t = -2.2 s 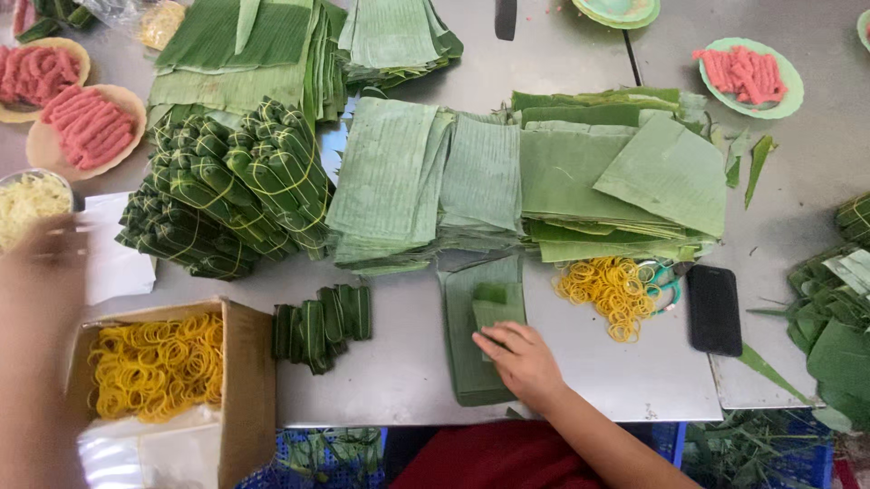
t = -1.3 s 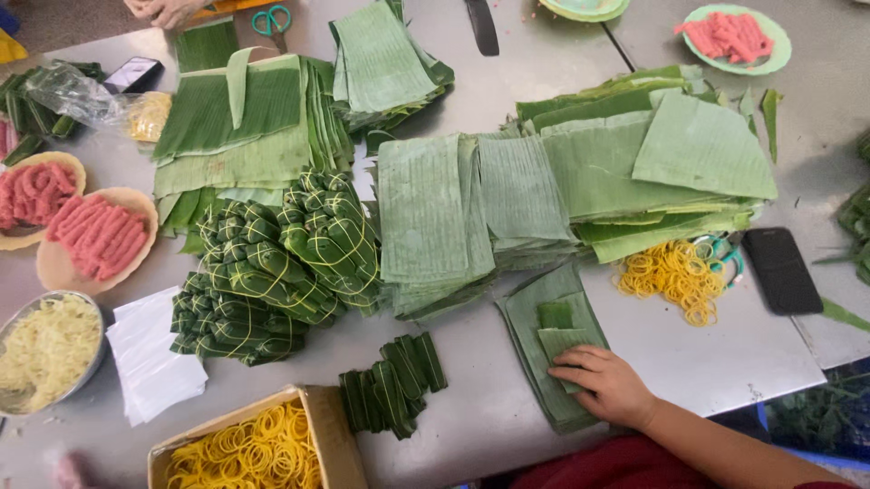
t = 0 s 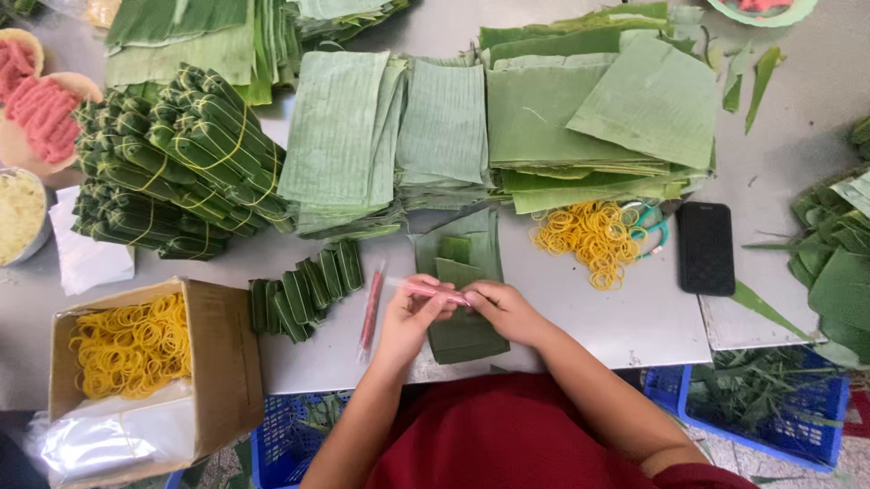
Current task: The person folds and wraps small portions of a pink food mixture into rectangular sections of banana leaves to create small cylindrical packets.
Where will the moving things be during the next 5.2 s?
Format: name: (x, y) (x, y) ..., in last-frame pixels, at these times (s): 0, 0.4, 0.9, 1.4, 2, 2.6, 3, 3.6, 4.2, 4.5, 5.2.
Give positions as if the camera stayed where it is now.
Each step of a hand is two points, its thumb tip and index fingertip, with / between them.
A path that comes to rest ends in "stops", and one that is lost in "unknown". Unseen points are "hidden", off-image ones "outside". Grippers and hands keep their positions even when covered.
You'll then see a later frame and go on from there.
pink meat stick in plastic: (438, 293) (463, 299) (465, 298) hidden hidden hidden hidden hidden hidden hidden hidden
dark banana leaf wrapper: (461, 288) (461, 288) (461, 288) (461, 288) (468, 293) (456, 279) (464, 285) (461, 289) (458, 265) (462, 255) (473, 280)
left hand: (436, 296)/(435, 285) (433, 296)/(439, 300) (458, 325)/(454, 301) (462, 301)/(460, 285) (460, 350)/(466, 330) (448, 284)/(448, 277) (459, 292)/(455, 286) (459, 301)/(455, 286) (458, 275)/(454, 258) (460, 272)/(454, 244) (480, 298)/(471, 286)
right hand: (466, 298)/(458, 290) (487, 295)/(490, 305) (480, 323)/(475, 299) (478, 301)/(475, 283) (472, 294)/(465, 277) (464, 281)/(468, 272) (470, 298)/(472, 283) (469, 302)/(466, 283) (466, 273)/(468, 260) (469, 271)/(467, 248) (489, 333)/(475, 293)

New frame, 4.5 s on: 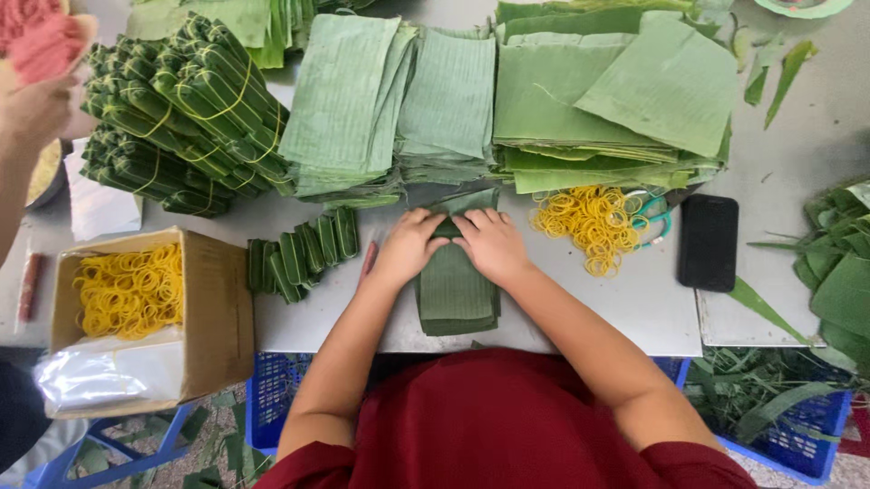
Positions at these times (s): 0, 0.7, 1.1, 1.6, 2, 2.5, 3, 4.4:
dark banana leaf wrapper: (450, 225) (455, 244) (478, 250) (466, 256) (474, 260) (491, 267) (474, 248) (434, 223)
left hand: (447, 242)/(443, 214) (464, 268)/(457, 256) (472, 289)/(479, 225) (467, 265)/(488, 249) (465, 264)/(496, 280) (487, 315)/(493, 243) (488, 296)/(471, 227) (469, 260)/(424, 206)
right hand: (457, 242)/(456, 219) (467, 300)/(455, 258) (485, 296)/(488, 236) (463, 272)/(459, 249) (460, 270)/(462, 253) (508, 250)/(502, 253) (521, 215)/(522, 208) (516, 236)/(484, 221)

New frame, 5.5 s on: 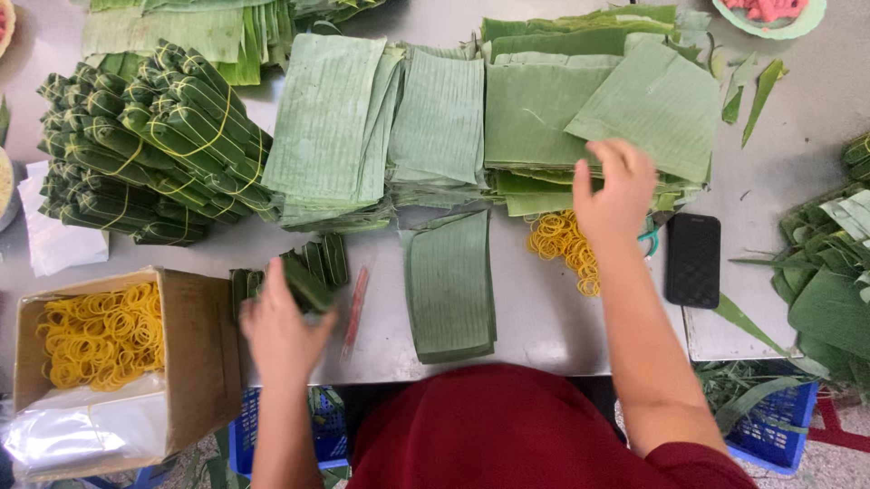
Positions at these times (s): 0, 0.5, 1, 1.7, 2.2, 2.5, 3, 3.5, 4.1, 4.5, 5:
pink meat stick in plastic: (356, 306) (356, 306) (356, 306) (356, 306) (356, 306) (356, 306) (356, 306) (396, 301) (447, 302) (448, 313) hidden
dark banana leaf wrapper: (307, 284) (319, 270) stops
light green banana leaf piece: (647, 110) (452, 207) (531, 263) (420, 254) (477, 324) (464, 344) (448, 311) (444, 292) (449, 284) stops
left hand: (332, 310)/(273, 259) (407, 283)/(425, 247) (403, 251)/(412, 243) (411, 249)/(434, 245) (456, 284)/(491, 286) (475, 313)/(483, 310) (440, 323)/(424, 311) (415, 311)/(407, 295) (421, 300)/(420, 314) (441, 331)/(435, 310) (447, 309)/(443, 298)
right hand: (582, 165)/(593, 148) (479, 309)/(458, 300) (571, 250)/(569, 240) (516, 314)/(501, 316) (498, 327)/(474, 307) (473, 332)/(472, 309) (471, 305)/(460, 290) (438, 333)/(430, 294) (475, 301)/(479, 316) (456, 325)/(458, 307) (461, 316)/(460, 297)

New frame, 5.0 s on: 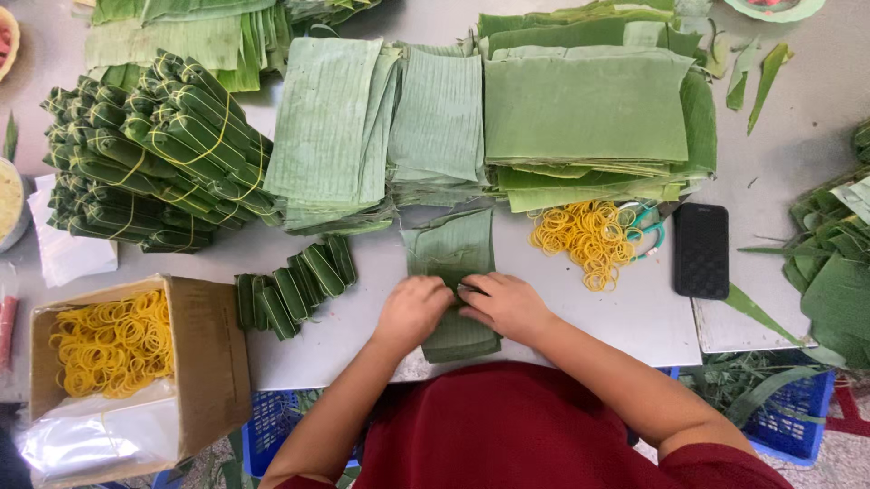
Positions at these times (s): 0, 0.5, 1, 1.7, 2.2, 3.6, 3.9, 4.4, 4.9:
light green banana leaf piece: (451, 280) (456, 272) (447, 257) (454, 299) hidden hidden hidden hidden hidden
dark banana leaf wrapper: (453, 283) (453, 283) (456, 288) (454, 292) (455, 292) (442, 279) (470, 306) (476, 317) (483, 314)
left hand: (451, 307)/(447, 296) (451, 286)/(447, 275) (459, 347)/(449, 327) (449, 300)/(449, 286) (451, 302)/(450, 289) (458, 285)/(453, 266) (466, 321)/(460, 257) (466, 316)/(485, 281) (473, 317)/(482, 276)
right hand: (466, 314)/(464, 295) (468, 288)/(463, 269) (460, 267)/(454, 248) (464, 308)/(467, 293) (463, 308)/(465, 290) (469, 319)/(463, 283) (471, 338)/(467, 270) (471, 320)/(464, 299) (475, 322)/(475, 305)

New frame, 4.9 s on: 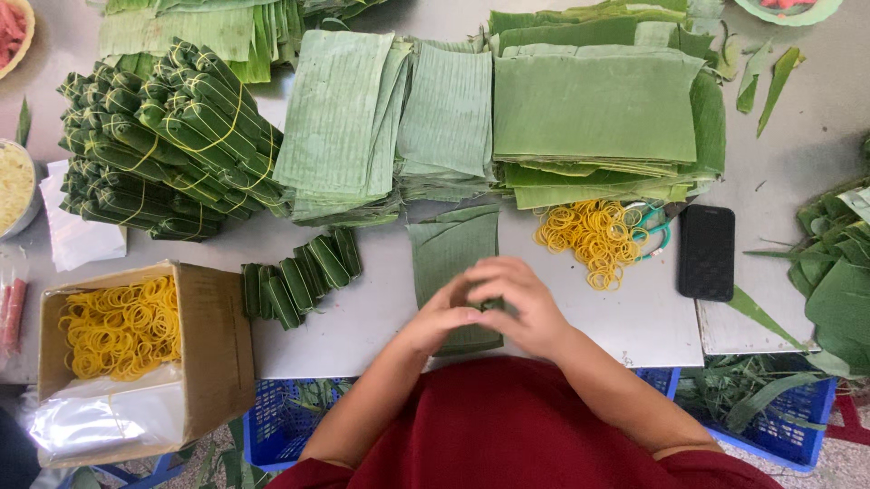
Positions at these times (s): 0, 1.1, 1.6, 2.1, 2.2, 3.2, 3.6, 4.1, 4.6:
dark banana leaf wrapper: (487, 304) (472, 297) (473, 288) (460, 271) (468, 274) (470, 290) (452, 327) (279, 280) (276, 300)
large light green banana leaf sheet: (594, 106) (594, 106) (594, 106) (594, 106) (594, 106) (594, 106) (594, 106) (594, 105) (497, 186)
yellow rubber band: hidden hidden (501, 279) (464, 280) (463, 276) (466, 290) (453, 325) hidden hidden
left hand: (476, 311)/(486, 271) (490, 332)/(458, 266) (481, 322)/(479, 256) (474, 302)/(444, 236) (467, 304)/(462, 250) (494, 324)/(459, 252) (456, 378)/(473, 287) (308, 300)/(262, 260) (452, 219)/(463, 209)
right hand: (478, 315)/(478, 298) (570, 205)/(582, 205) (506, 283)/(509, 277) (488, 319)/(485, 318) (478, 316)/(482, 317) (486, 324)/(471, 296) (487, 298)/(477, 310) (525, 150)/(531, 137) (506, 276)/(495, 270)

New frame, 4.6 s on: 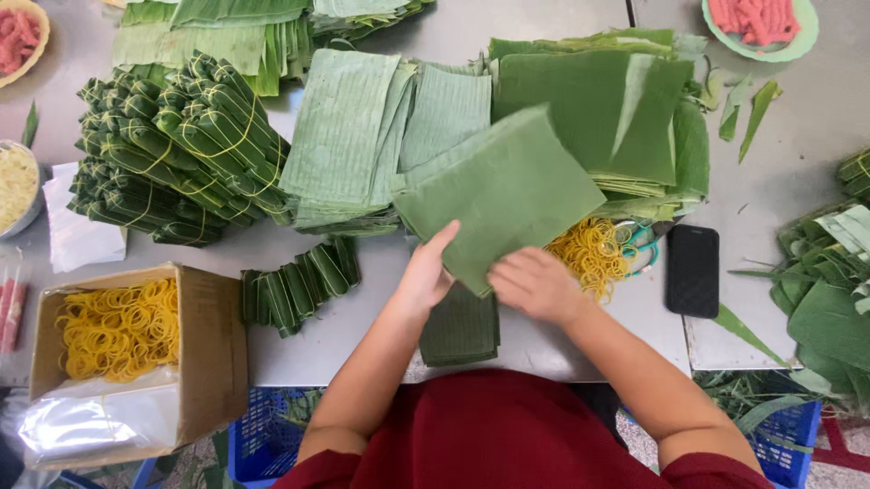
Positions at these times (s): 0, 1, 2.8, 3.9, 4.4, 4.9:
pink meat stick in plastic: hidden hidden hidden (264, 327) (368, 306) (442, 303)
pair of pink meat sticks in plastic: (9, 315) (9, 315) (9, 315) (245, 337) (340, 309) (335, 331)
large light green banana leaf sheet: (498, 197) (612, 121) stops
torn banana leaf lining pieces: hidden (468, 255) (467, 289) (464, 291) stops
left hand: (454, 228)/(464, 219) (467, 295)/(484, 282) (35, 323)/(0, 310) (244, 368)/(237, 309) (364, 331)/(360, 313) (424, 294)/(439, 290)
right hand: (505, 282)/(495, 275) (514, 247)/(504, 218) (460, 339)/(437, 317) (448, 343)/(429, 321) (442, 343)/(432, 314) (466, 321)/(459, 324)

